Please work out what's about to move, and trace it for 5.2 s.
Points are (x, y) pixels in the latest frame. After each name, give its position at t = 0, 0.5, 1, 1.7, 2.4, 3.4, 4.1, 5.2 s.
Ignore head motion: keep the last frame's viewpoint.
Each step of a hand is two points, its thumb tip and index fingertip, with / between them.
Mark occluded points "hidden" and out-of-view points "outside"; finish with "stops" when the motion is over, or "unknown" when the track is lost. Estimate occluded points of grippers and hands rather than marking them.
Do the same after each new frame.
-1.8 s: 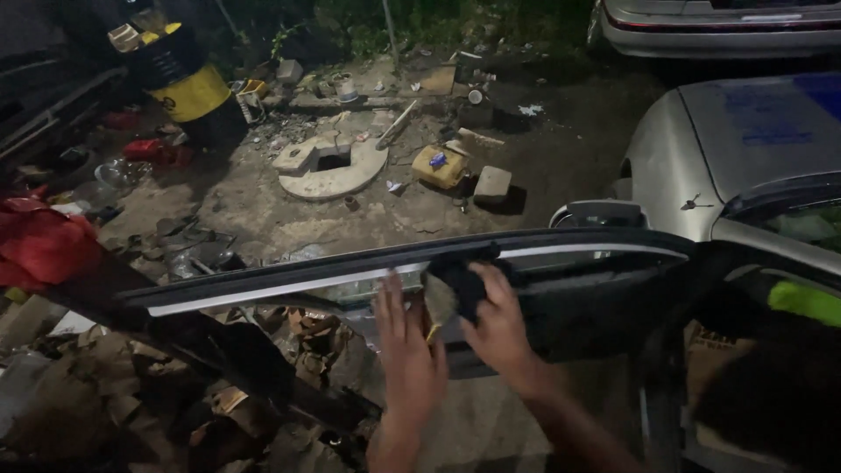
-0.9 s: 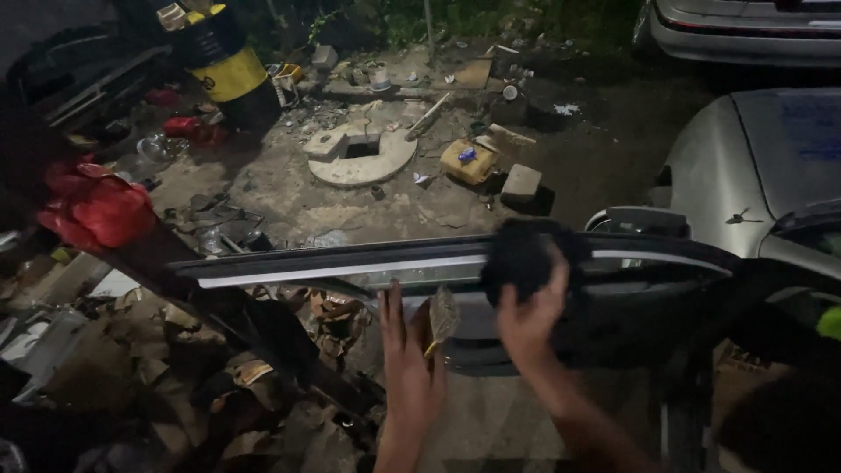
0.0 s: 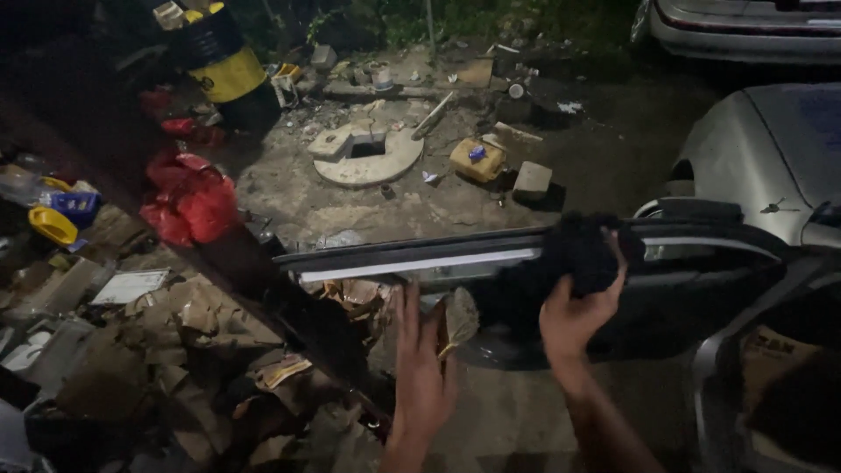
black cloth rag: (573, 260) (550, 260) (538, 261) (559, 257) (600, 268) (611, 320) (593, 345) (496, 295)
yellow paintbrush with red tip: (453, 335) (423, 344) (411, 347) (518, 328) (574, 306) (590, 338) (551, 361) (610, 291)
left hand: (449, 339)/(446, 298) (426, 346)/(428, 311) (413, 348)/(413, 316) (524, 327)/(518, 286) (574, 304)/(568, 282) (617, 339)/(577, 297) (576, 359)/(540, 348) (474, 283)/(480, 264)
right hand: (569, 265)/(600, 239) (550, 266)/(584, 246) (536, 268)/(576, 235) (533, 296)/(550, 247) (604, 286)/(634, 242) (614, 337)/(598, 327) (577, 408)/(572, 367) (593, 285)/(607, 270)

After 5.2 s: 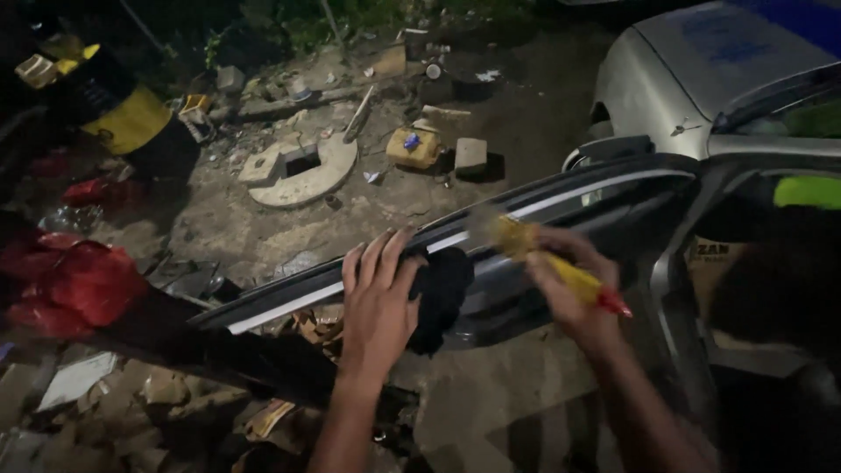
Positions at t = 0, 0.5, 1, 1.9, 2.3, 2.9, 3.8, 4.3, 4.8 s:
black cloth rag: (442, 292) (438, 289) (444, 292) (447, 292) (447, 290) (453, 288) (461, 286) (466, 287) (506, 269)
yellow paintbrush with red tip: (547, 260) (565, 252) (561, 249) (568, 242) (606, 231) (582, 236) (625, 218) (637, 217) (655, 213)
left hand: (418, 286)/(417, 265) (419, 290)/(416, 265) (423, 292)/(420, 264) (427, 293)/(422, 266) (426, 292)/(423, 268) (431, 286)/(429, 264) (438, 281)/(431, 261) (439, 282)/(433, 260) (489, 294)/(486, 260)
right hand: (530, 257)/(539, 240) (548, 250)/(563, 240) (538, 243)/(554, 223) (553, 244)/(559, 226) (577, 232)/(589, 215) (560, 240)/(575, 219) (611, 213)/(615, 190) (618, 212)/(629, 189) (639, 206)/(643, 187)

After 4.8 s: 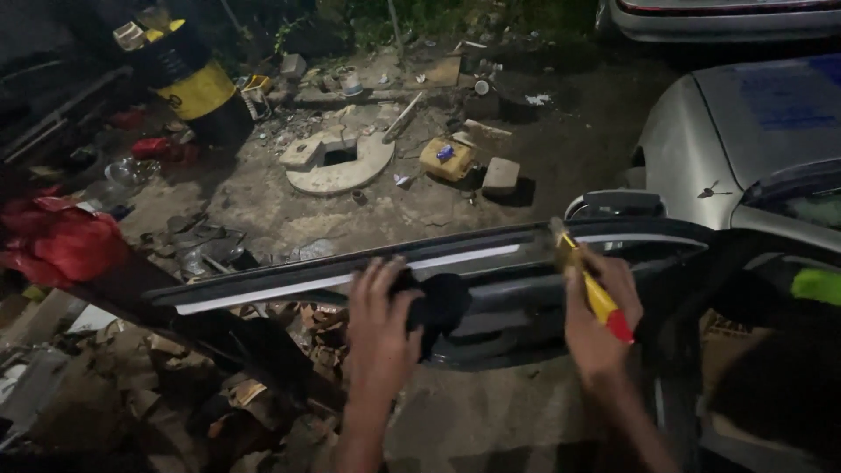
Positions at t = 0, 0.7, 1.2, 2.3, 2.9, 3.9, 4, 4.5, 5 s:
black cloth rag: (439, 305) (468, 311) (472, 311) (475, 317) (454, 359) (434, 433) (437, 430) (424, 440) (402, 436)
yellow paintbrush with red tip: (589, 281) (531, 305) (551, 301) (595, 293) (575, 313) (502, 329) (437, 331) (405, 344) (362, 356)
left hand: (421, 325)/(418, 293) (442, 293)/(443, 281) (446, 307)/(447, 291) (456, 314)/(448, 291) (425, 367)/(416, 340) (419, 425)/(412, 405) (417, 441)/(395, 408) (402, 452)/(399, 413) (390, 436)/(390, 400)
right hand: (576, 270)/(580, 253) (514, 307)/(507, 279) (528, 298)/(526, 267) (582, 287)/(584, 267) (563, 307)/(554, 282) (494, 328)/(506, 296) (429, 342)/(427, 312) (394, 348)/(384, 323) (351, 359)/(336, 343)

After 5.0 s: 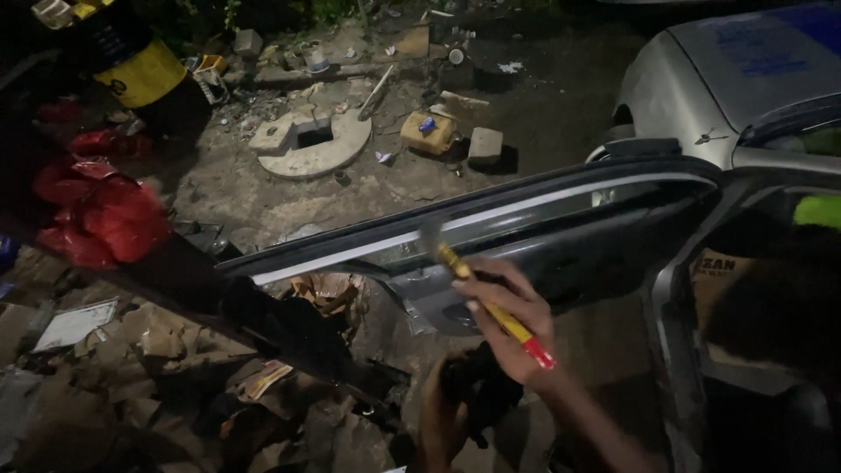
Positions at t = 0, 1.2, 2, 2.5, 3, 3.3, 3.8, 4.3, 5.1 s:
black cloth rag: (484, 386) (478, 370) (510, 349) (443, 244) (354, 256) (392, 281) (333, 301) (330, 329) (404, 282)
yellow paintbrush with red tip: (486, 297) (442, 377) (295, 336) (247, 262) (236, 265) (232, 259) (216, 264) (235, 258) (229, 261)
left hand: (472, 389)/(465, 355) (429, 356)/(432, 344) (308, 352)/(302, 342) (248, 277)/(252, 242) (239, 275)/(239, 249) (241, 267)/(239, 245) (227, 263)/(227, 255) (239, 260)/(236, 247) (233, 262)/(227, 244)
right hand: (469, 304)/(460, 287) (495, 337)/(490, 318) (535, 325)/(558, 305) (422, 240)/(479, 215) (333, 258)/(368, 224) (416, 258)/(443, 248) (372, 273)/(377, 253) (363, 312)/(371, 277) (377, 277)/(388, 234)

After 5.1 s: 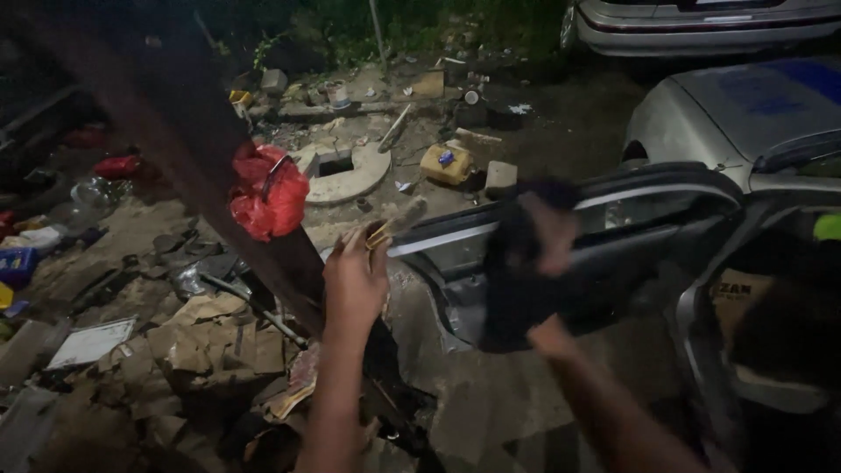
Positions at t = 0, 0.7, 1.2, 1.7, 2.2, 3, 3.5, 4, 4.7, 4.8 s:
black cloth rag: (523, 260) (546, 250) (575, 244) (603, 234) (576, 236) (571, 239) (675, 193) (670, 187) (707, 196) (699, 198)
yellow paintbrush with red tip: (378, 236) (367, 237) (453, 223) (483, 226) (486, 228) (530, 217) (615, 193) (607, 189) (610, 188) (618, 192)
left hand: (384, 236)/(376, 222) (386, 238)/(369, 230) (454, 234)/(457, 211) (479, 240)/(487, 204) (482, 248)/(490, 209) (524, 230)/(534, 194) (606, 205)/(615, 171) (599, 202)/(610, 167) (606, 199)/(614, 167) (615, 204)/(626, 173)
right hand: (494, 258)/(512, 217) (565, 247)/(578, 203) (578, 241)/(592, 196) (614, 222)/(637, 188) (612, 215)/(639, 195) (562, 243)/(581, 196) (656, 213)/(668, 175) (669, 213)/(684, 166) (704, 192)/(729, 157) (683, 209)/(707, 164)

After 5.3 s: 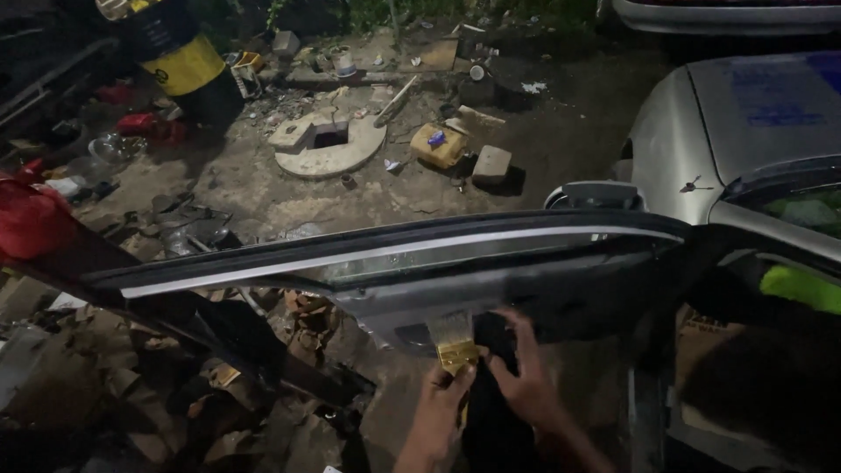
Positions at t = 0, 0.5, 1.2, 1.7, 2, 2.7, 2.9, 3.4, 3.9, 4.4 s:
black cloth rag: (491, 373) (509, 420) (456, 383) (447, 386) (434, 400) (408, 421) (400, 398) (329, 298) (338, 304) (333, 309)
yellow paintbrush with red tip: (459, 360) (489, 385) (561, 286) (517, 295) (476, 307) (416, 312) (398, 314) (403, 310) (384, 320) (380, 307)
left hand: (472, 365)/(477, 354) (481, 348)/(500, 360) (455, 382)/(449, 368) (458, 394)/(411, 365) (439, 415)/(401, 384) (409, 439)/(382, 403) (394, 420)/(365, 370) (327, 292)/(310, 256) (331, 306)/(318, 271) (322, 302)/(317, 274)
right hand: (491, 353)/(497, 316) (484, 363)/(472, 336) (532, 271)/(544, 245) (480, 271)/(482, 244) (447, 284)/(447, 256) (377, 294)/(371, 254) (374, 300)/(358, 260) (378, 278)/(370, 246) (353, 311)/(344, 281) (354, 298)/(346, 263)

